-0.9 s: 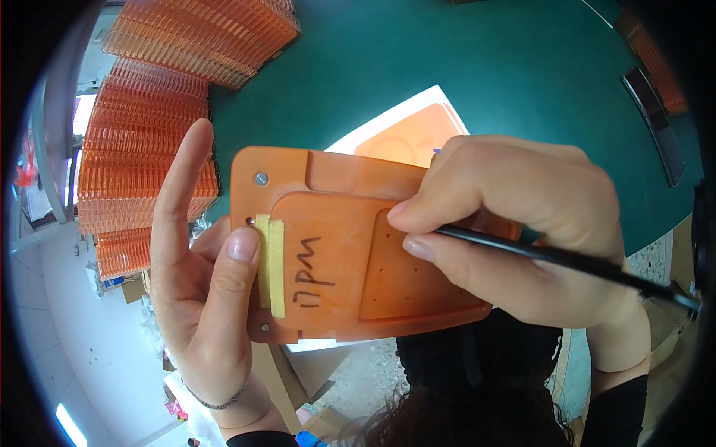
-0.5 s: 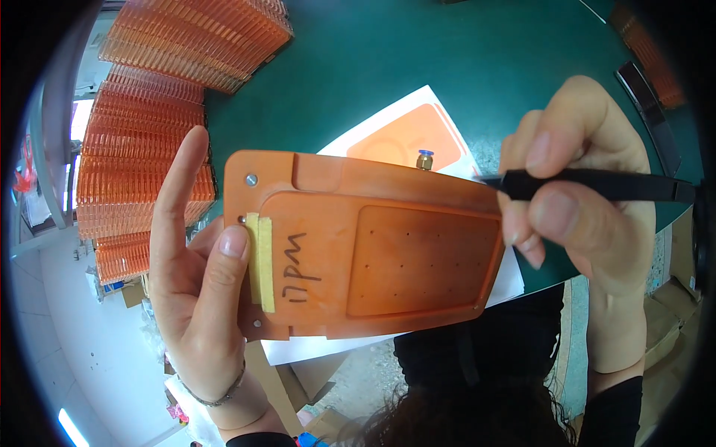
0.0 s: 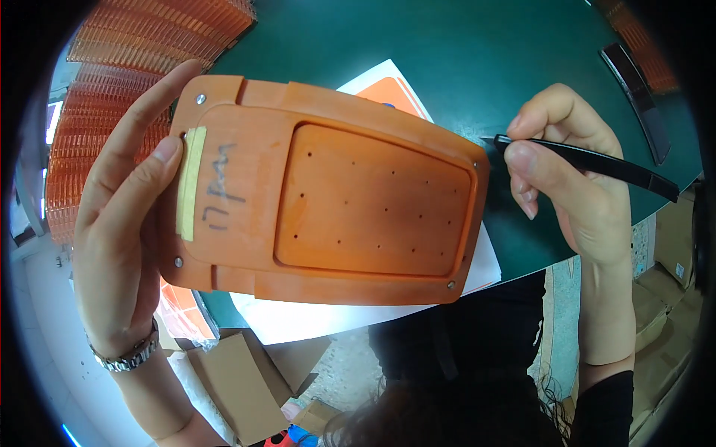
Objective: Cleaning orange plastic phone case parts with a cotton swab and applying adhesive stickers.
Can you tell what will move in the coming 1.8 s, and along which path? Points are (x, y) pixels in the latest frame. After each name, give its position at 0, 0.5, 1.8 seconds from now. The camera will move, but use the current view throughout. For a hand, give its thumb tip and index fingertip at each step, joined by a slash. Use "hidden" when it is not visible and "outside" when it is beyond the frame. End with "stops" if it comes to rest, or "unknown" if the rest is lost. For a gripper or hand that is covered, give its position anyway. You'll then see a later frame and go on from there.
orange plastic phone case mold: (333, 196) (325, 185) (312, 163)
black craft knife: (587, 160) (590, 157) (578, 132)
left hand: (165, 141)/(176, 77) (180, 126)/(200, 91) (181, 160)/(189, 132)
right hand: (512, 145)/(515, 130) (516, 145)/(518, 130) (515, 126)/(513, 116)

